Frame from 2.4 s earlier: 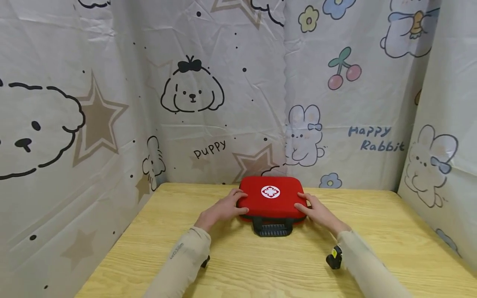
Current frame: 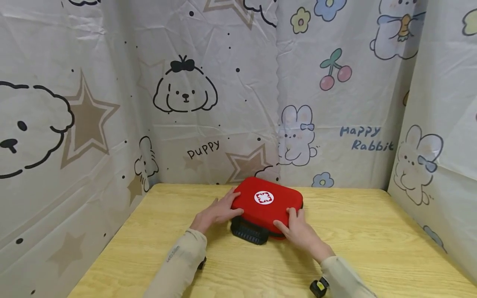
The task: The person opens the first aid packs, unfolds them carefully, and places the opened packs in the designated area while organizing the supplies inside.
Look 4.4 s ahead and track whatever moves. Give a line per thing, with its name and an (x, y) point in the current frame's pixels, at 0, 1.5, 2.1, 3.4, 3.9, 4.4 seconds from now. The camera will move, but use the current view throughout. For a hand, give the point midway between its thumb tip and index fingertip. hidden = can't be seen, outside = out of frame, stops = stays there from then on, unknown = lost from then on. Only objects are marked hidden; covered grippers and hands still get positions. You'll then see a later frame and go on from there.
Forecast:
left hand: (241, 200) (263, 214) (253, 211) (273, 212) unknown
right hand: (280, 215) (286, 198) (286, 205) (297, 207) (297, 215) (296, 215)

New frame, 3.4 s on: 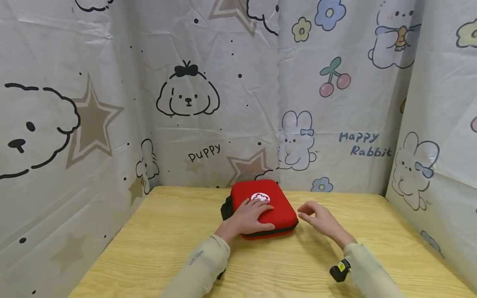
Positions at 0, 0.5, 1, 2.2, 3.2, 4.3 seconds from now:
right hand: (297, 211) (297, 219) (296, 219) (291, 230) (293, 228) (287, 234)

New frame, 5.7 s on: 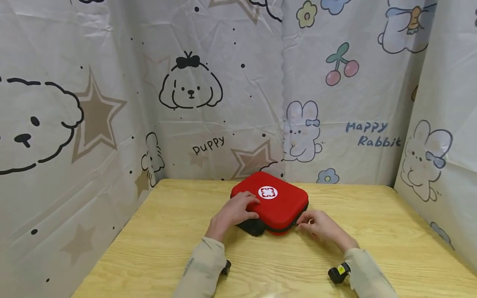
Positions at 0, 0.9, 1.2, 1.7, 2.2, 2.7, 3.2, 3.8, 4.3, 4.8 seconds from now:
right hand: (296, 224) (292, 228) (291, 229) (287, 231) (284, 229) (288, 225) (298, 221) (301, 220) (295, 223) (291, 224)

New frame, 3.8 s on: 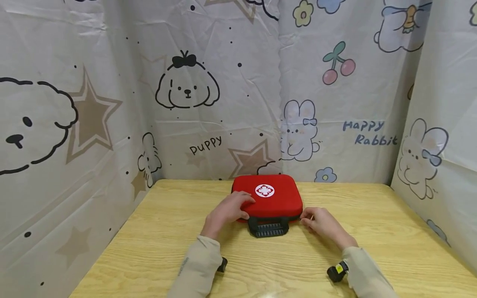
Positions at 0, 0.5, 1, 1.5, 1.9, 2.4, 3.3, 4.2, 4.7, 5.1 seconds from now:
left hand: (251, 208) (251, 209) (252, 209) (253, 208) (256, 214) (253, 215) (258, 216) (265, 216) (267, 215) (261, 212)
right hand: (299, 219) (293, 222) (289, 223) (289, 222) (294, 218) (295, 219) (285, 225) (277, 230) (281, 227) (295, 222)

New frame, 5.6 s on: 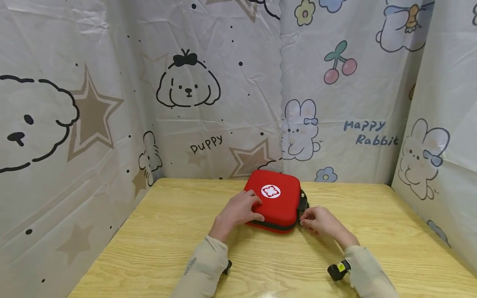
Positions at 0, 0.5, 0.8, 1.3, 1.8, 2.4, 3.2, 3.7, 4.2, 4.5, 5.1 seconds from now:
right hand: (299, 221) (297, 224) (295, 226) (290, 229) (282, 229) (290, 225) (299, 219) (288, 226) (283, 229) (279, 231) (287, 230)

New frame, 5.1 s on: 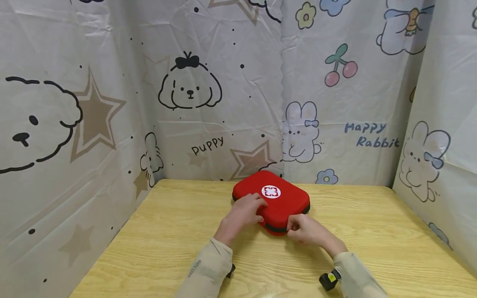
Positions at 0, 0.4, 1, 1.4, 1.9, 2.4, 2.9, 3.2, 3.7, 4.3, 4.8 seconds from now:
left hand: (264, 212) (261, 209) (262, 210) (261, 210) (261, 210) (262, 210) (260, 211) (255, 206) (254, 202) (268, 216) (268, 215)
right hand: (288, 231) (296, 226) (300, 220) (299, 222) (288, 229) (285, 221) (288, 212) (292, 214) (287, 212) (296, 210) (295, 208)

